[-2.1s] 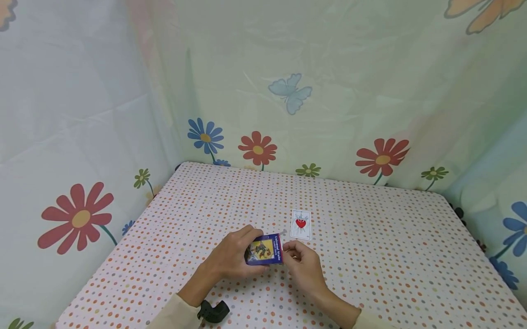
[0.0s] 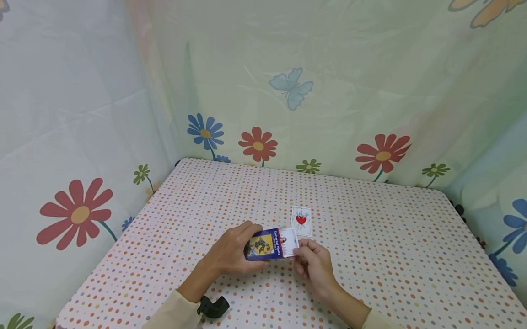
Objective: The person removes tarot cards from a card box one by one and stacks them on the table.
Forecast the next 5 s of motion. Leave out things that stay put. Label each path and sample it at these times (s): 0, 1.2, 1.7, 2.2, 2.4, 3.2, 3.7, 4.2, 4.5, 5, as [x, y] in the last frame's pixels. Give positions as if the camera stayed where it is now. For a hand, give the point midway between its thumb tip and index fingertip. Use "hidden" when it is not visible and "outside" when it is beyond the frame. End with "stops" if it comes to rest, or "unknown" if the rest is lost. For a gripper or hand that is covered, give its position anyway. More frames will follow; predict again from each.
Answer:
tarot card with red-robed figure: [287, 242] [293, 236] [298, 233] [300, 229] [302, 228] [308, 219] [305, 218] stops
right hand: [306, 249] [321, 235] [329, 231] [330, 227] [331, 224] [334, 210] [329, 205] [322, 202] stops

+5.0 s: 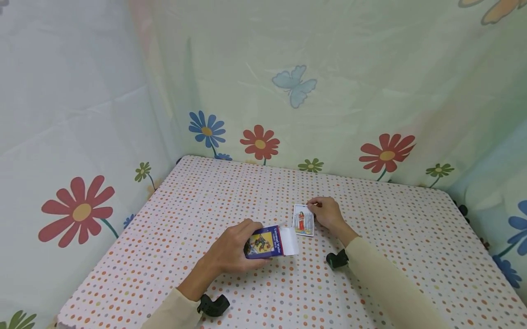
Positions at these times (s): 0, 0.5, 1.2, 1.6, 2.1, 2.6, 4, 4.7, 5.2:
right hand: [321, 204] [320, 205] [319, 206] [319, 206] [319, 206] [320, 206] [326, 206] [303, 230] [296, 244]

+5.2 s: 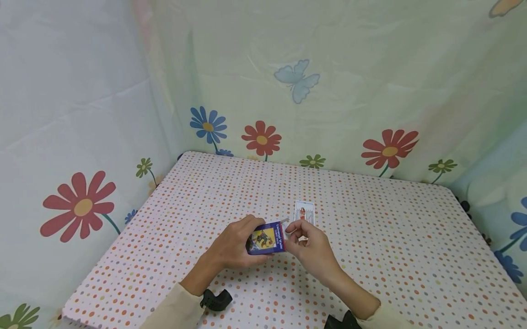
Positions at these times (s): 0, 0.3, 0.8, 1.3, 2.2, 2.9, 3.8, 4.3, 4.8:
right hand: [298, 240] [298, 241] [298, 242] [299, 245] [300, 246] [306, 245] [315, 235] [316, 233] [318, 231]

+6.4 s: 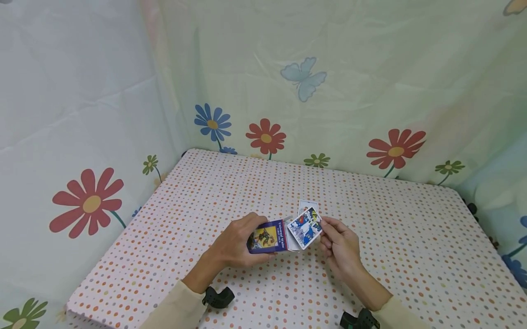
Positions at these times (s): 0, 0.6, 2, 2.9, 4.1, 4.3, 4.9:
tarot card with blue and white artwork: [306, 228] [307, 223] [312, 217] [308, 215] stops
right hand: [333, 220] [330, 212] [331, 203] [327, 199] stops

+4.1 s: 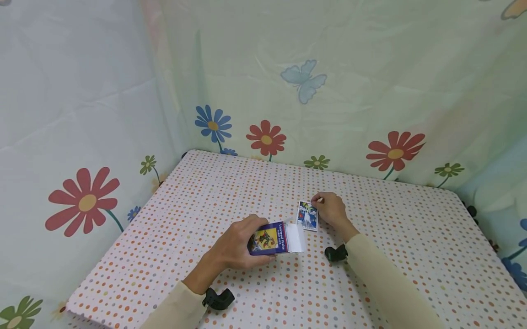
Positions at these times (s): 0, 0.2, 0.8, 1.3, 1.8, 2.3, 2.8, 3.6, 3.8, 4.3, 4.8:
right hand: [325, 203] [325, 202] [324, 202] [325, 202] [324, 203] [325, 203] [329, 201] [316, 215] [315, 219] [313, 224] [301, 239]

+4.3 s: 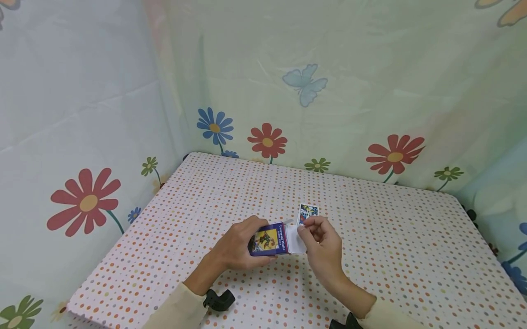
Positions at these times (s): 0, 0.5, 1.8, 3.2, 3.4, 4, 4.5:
tarot card with two figures and red wings: hidden hidden [291, 239] [299, 231] [299, 230] [299, 226] [309, 218]
right hand: [313, 226] [302, 241] [308, 246] [327, 228] [327, 226] [329, 219] [336, 212]

